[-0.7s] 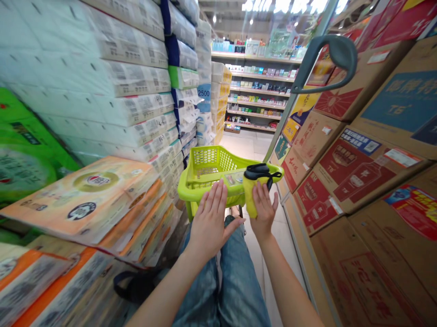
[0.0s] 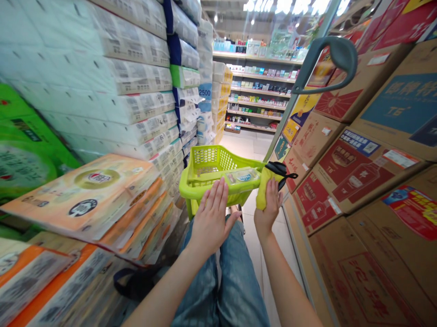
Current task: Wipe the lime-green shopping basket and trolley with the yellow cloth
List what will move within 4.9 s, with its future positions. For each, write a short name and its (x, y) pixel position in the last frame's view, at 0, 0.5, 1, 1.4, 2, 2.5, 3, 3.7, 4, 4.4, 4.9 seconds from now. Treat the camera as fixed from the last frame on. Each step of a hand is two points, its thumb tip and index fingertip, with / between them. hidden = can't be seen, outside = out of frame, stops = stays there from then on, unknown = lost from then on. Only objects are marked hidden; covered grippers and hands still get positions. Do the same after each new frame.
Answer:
yellow cloth with black trim: (270, 182) (262, 181) (255, 186) (271, 181) (252, 185) (255, 184) (259, 184) (245, 186) (262, 183) (265, 183) (269, 182)
right hand: (261, 197)/(270, 182) (253, 198)/(258, 181) (246, 202)/(251, 186) (263, 197)/(271, 182) (243, 203)/(248, 186) (245, 202)/(252, 185) (249, 200)/(256, 184) (241, 205)/(240, 192) (251, 201)/(259, 186) (254, 200)/(263, 186) (260, 199)/(269, 183)

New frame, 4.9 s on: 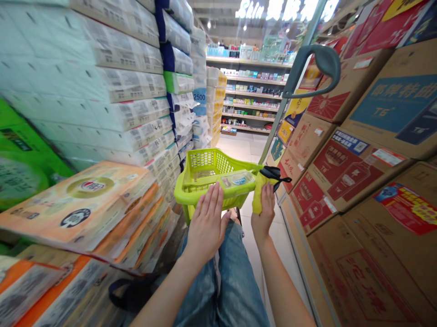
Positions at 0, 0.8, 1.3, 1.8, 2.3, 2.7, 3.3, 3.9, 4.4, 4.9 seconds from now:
yellow cloth with black trim: (264, 184) (241, 188) (251, 183) (259, 181) (254, 186) (244, 190) (257, 188) (270, 186) (260, 188) (253, 188)
right hand: (256, 201)/(264, 186) (239, 207)/(238, 191) (250, 200)/(246, 183) (259, 198)/(255, 181) (249, 203)/(253, 188) (241, 208)/(240, 194) (250, 204)/(253, 191) (263, 200)/(271, 185) (253, 204)/(256, 190) (246, 203)/(249, 189)

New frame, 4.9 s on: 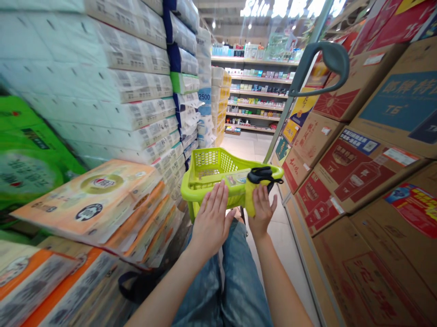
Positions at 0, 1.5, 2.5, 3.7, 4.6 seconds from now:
yellow cloth with black trim: (257, 186) (257, 185) (249, 189) (266, 182) (245, 187)
right hand: (250, 202)/(253, 188) (250, 201)/(253, 187) (248, 205)/(244, 194) (259, 198)/(264, 183) (243, 205)/(241, 192)

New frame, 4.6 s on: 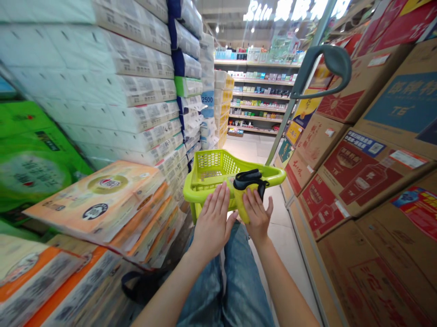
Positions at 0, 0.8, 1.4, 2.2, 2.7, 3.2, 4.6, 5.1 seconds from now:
yellow cloth with black trim: (247, 189) (254, 181) (238, 185) (266, 186) (261, 189) (264, 189) (256, 179) (257, 182)
right hand: (245, 207)/(242, 194) (257, 199)/(248, 179) (246, 203)/(232, 186) (256, 204)/(262, 188) (250, 208)/(257, 192) (253, 206)/(261, 190) (257, 194)/(248, 177) (252, 201)/(251, 181)

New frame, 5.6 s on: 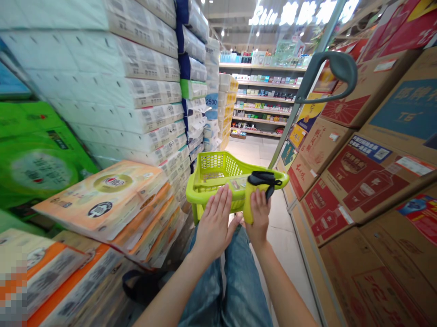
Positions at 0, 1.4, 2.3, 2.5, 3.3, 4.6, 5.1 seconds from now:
yellow cloth with black trim: (257, 190) (258, 203) (267, 202) (267, 205) (269, 207) (235, 203) (259, 204)
lime-green shopping basket trolley: (227, 180) (225, 186) (224, 187) stops
left hand: (239, 216)/(233, 191) (191, 193)/(200, 182) (223, 207)/(230, 189) (221, 208)/(231, 189) (215, 213)/(226, 189) stops
right hand: (249, 209)/(254, 193) (260, 216)/(251, 196) (272, 211)/(263, 197) (271, 221)/(263, 198) (273, 230)/(268, 203) (237, 228)/(225, 203) (263, 225)/(257, 196)

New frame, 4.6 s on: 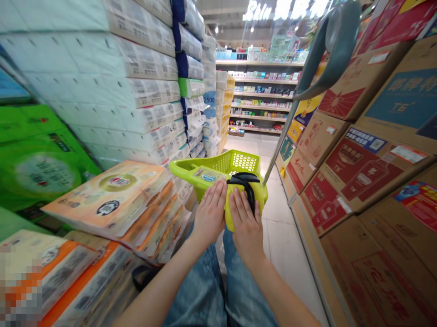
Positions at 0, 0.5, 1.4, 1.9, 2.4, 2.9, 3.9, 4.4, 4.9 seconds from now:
yellow cloth with black trim: (240, 195) (263, 195) (254, 198) (257, 201) (249, 199) (266, 198) (249, 200) (268, 200) (242, 196)
right hand: (242, 219)/(230, 195) (267, 215)/(260, 187) (256, 218)/(249, 191) (262, 223)/(251, 195) (250, 222)/(238, 194) (270, 223)/(265, 192) (252, 224)/(239, 193) (269, 227)/(265, 196) (241, 218)/(230, 190)

